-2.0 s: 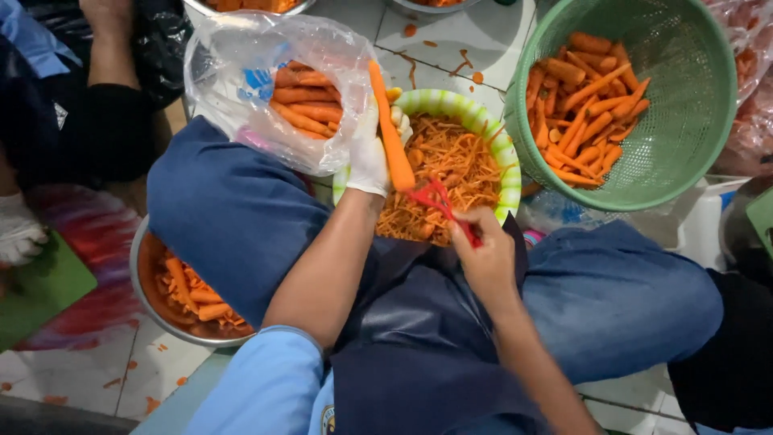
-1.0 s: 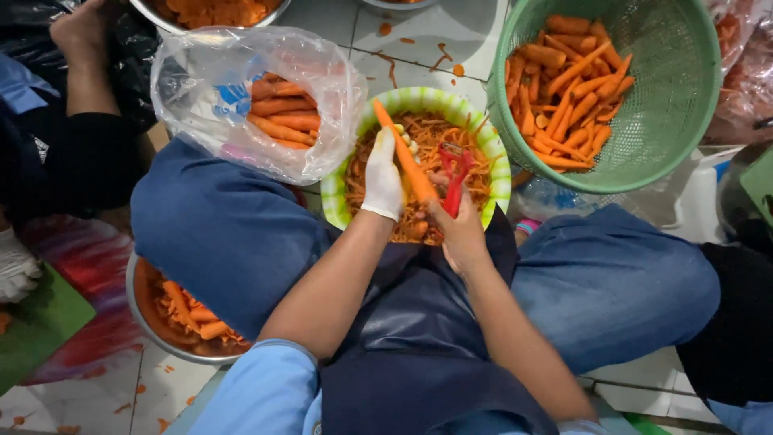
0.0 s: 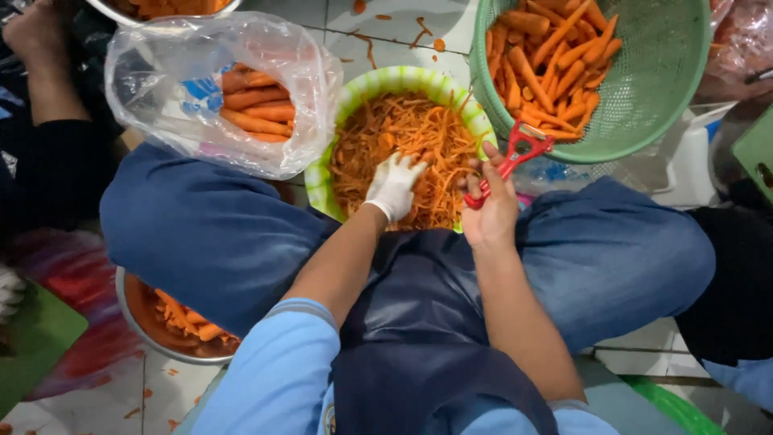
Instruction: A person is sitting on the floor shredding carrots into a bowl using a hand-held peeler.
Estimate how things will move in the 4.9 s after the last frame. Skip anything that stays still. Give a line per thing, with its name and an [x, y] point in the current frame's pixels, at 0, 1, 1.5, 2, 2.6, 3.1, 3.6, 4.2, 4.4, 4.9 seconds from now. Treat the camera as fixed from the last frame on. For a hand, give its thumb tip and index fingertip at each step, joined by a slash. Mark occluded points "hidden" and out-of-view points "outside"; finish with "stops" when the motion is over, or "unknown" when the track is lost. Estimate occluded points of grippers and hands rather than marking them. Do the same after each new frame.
red peeler: [512, 160] [517, 156] [505, 157] [460, 156] [485, 148] [497, 152] [476, 151] [449, 150] [454, 153] [439, 165]
slightly curved carrot: hidden hidden hidden [409, 166] [434, 153] [441, 139] [420, 146] [416, 163] [415, 155] [394, 150]
left hand: [412, 194]/[424, 164] [395, 189]/[394, 181] [403, 194]/[397, 189] [376, 139]/[377, 133] [403, 178]/[389, 167] [415, 163]/[411, 154] [413, 132]/[412, 125] [416, 156]/[413, 150] [404, 142]/[410, 134] [362, 125]/[384, 116]
right hand: [487, 165]/[489, 145] [492, 160]/[494, 145] [480, 162]/[482, 148] [450, 169]/[448, 160] [463, 161]/[465, 162] [484, 154]/[476, 157] [462, 159]/[451, 160] [434, 163]/[431, 169] [439, 161]/[436, 157] [428, 177]/[424, 169]

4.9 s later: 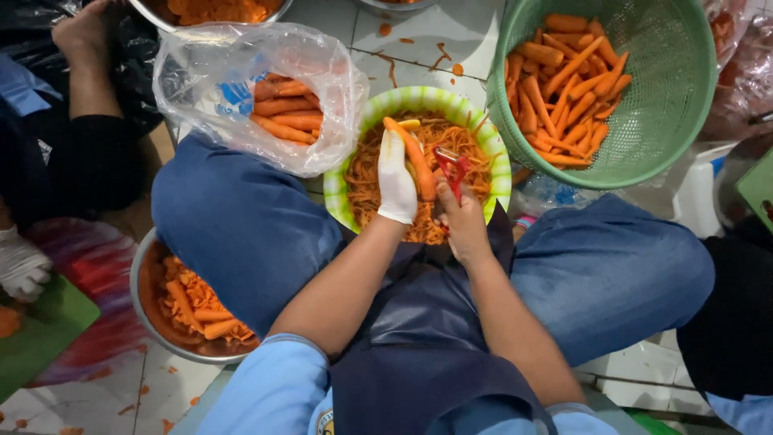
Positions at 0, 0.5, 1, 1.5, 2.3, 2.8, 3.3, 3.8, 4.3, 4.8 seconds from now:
red peeler: [453, 176] [425, 172] [429, 236] [424, 171] [416, 164] [435, 183] [436, 233] [421, 203] [414, 205] [416, 178]
slightly curved carrot: [414, 157] [393, 162] [375, 153] [399, 154] [392, 147] [382, 139] [378, 142] [376, 143] [376, 146] [392, 154]
left hand: [390, 129]/[410, 124] [373, 132]/[396, 131] [343, 144]/[349, 127] [375, 122]/[398, 122] [367, 117]/[375, 117] [353, 109]/[374, 105] [349, 112]/[372, 105] [349, 113]/[374, 105] [350, 112]/[376, 114] [372, 113]/[400, 117]
right hand: [443, 186]/[439, 179] [430, 188]/[434, 172] [433, 251]/[433, 242] [432, 187]/[432, 175] [422, 183]/[425, 171] [438, 199]/[444, 187] [442, 248]/[446, 239] [431, 223]/[433, 209] [418, 225]/[423, 214] [421, 198]/[427, 187]

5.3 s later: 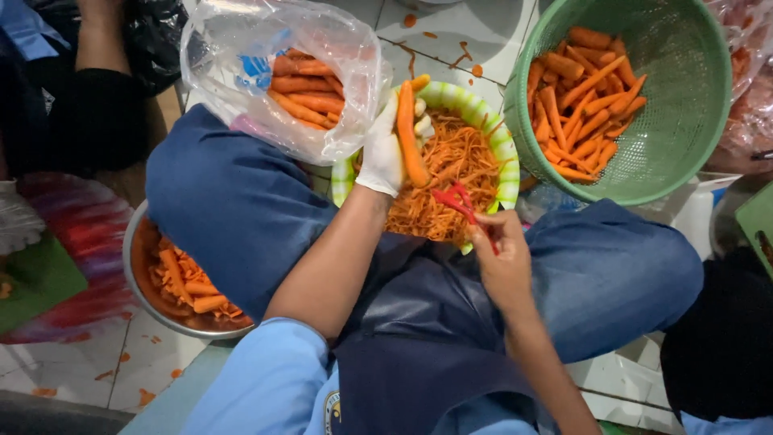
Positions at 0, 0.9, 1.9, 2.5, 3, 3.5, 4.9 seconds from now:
red peeler: [465, 210] [443, 198] [467, 202] [463, 221] [442, 206] [439, 168] [509, 156]
slightly curved carrot: [408, 134] [407, 134] [410, 138] [406, 133] [406, 133] [415, 136] [441, 153]
left hand: [394, 93]/[421, 79] [400, 94]/[407, 94] [401, 99]/[420, 95] [395, 93]/[417, 93] [392, 95]/[411, 89] [405, 97]/[426, 94] [430, 110]/[454, 104]
right hand: [472, 235]/[479, 223] [444, 218]/[449, 206] [475, 222]/[479, 213] [472, 239]/[474, 233] [451, 229]/[455, 217] [445, 192]/[451, 183] [466, 164]/[474, 149]

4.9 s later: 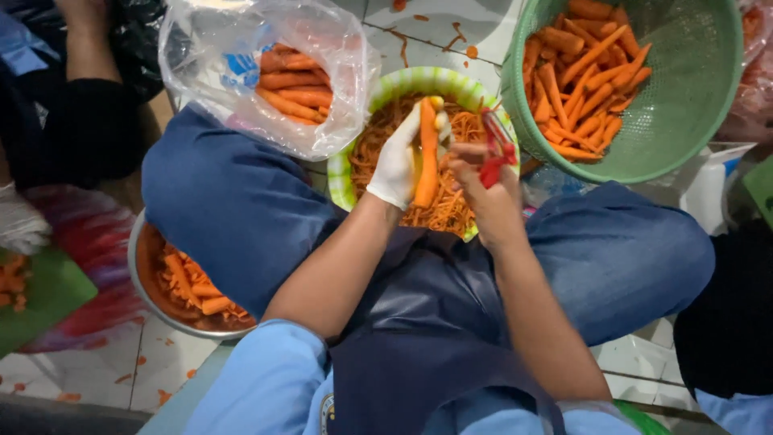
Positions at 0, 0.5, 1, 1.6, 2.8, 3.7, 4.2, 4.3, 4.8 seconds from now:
red peeler: [496, 150] [557, 146] [477, 157] [416, 173] [419, 160] [431, 179] [429, 219] [443, 229] [417, 187]
slightly curved carrot: [428, 151] [514, 139] [414, 132] [381, 127] [383, 132] [383, 131] stops
left hand: [413, 107]/[438, 100] [498, 175]/[498, 142] [402, 92]/[404, 82] [348, 94]/[373, 85] [360, 96]/[389, 75] [363, 90]/[390, 69] [358, 89]/[380, 66] [362, 87]/[382, 63] [366, 93]/[388, 74]
right hand: [453, 161]/[461, 144] [508, 142]/[531, 130] [462, 171]/[457, 156] [419, 194]/[422, 177] [427, 183]/[432, 171] [440, 206]/[445, 191] [438, 237]/[443, 229] [452, 248]/[456, 237] [424, 211]/[427, 202]

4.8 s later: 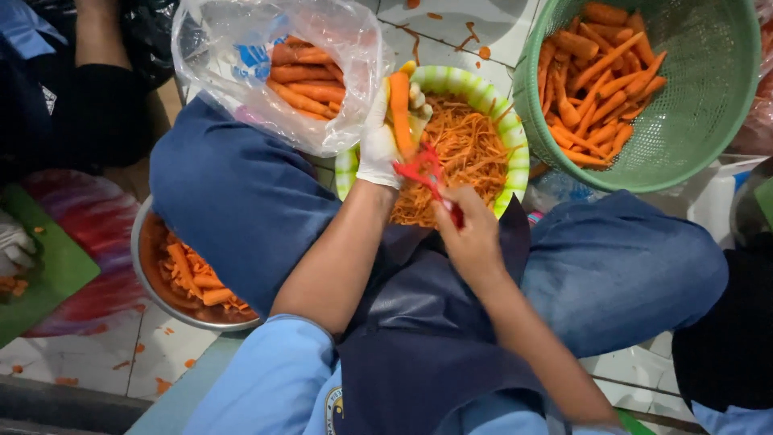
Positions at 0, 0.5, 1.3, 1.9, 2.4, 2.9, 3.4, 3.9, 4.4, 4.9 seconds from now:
red peeler: [432, 184] [456, 179] [466, 188] [464, 237] [429, 149] [476, 200] [439, 196] [439, 146] [468, 214] [483, 160]
slightly curved carrot: [401, 118] [403, 120] [407, 127] [402, 123] [408, 131] [407, 127] [406, 121] [407, 122] [407, 124] [423, 135]
left hand: [386, 84]/[410, 66] [384, 80]/[416, 62] [387, 87]/[413, 75] [374, 77]/[408, 62] [389, 86]/[418, 65] [383, 82]/[407, 70] [382, 83]/[404, 69] [388, 83]/[409, 64] [387, 82]/[406, 64] [396, 88]/[425, 81]
right hand: [439, 209]/[442, 199] [462, 209]/[470, 190] [472, 215]/[479, 198] [472, 256]/[478, 244] [435, 179]/[442, 160] [485, 226]/[489, 214] [442, 222]/[449, 209] [444, 178]/[450, 160] [476, 240]/[481, 226] [488, 184]/[492, 161]

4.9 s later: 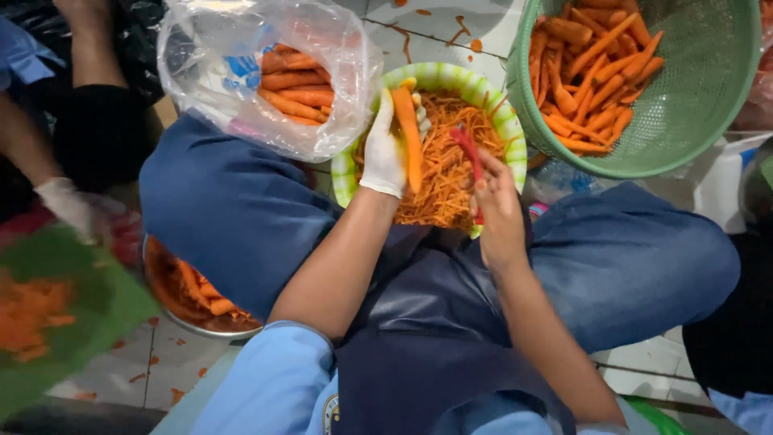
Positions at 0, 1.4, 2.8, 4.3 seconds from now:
red peeler: [472, 157] [548, 149] [481, 154] [431, 157]
short pointed carrot: hidden hidden [441, 135] [400, 114]
left hand: [379, 93]/[407, 82] [457, 133]/[453, 127] [435, 109]/[444, 111] [376, 95]/[400, 80]
right hand: [479, 182]/[482, 157] [523, 158]/[529, 139] [453, 167]/[463, 157] [438, 184]/[443, 169]

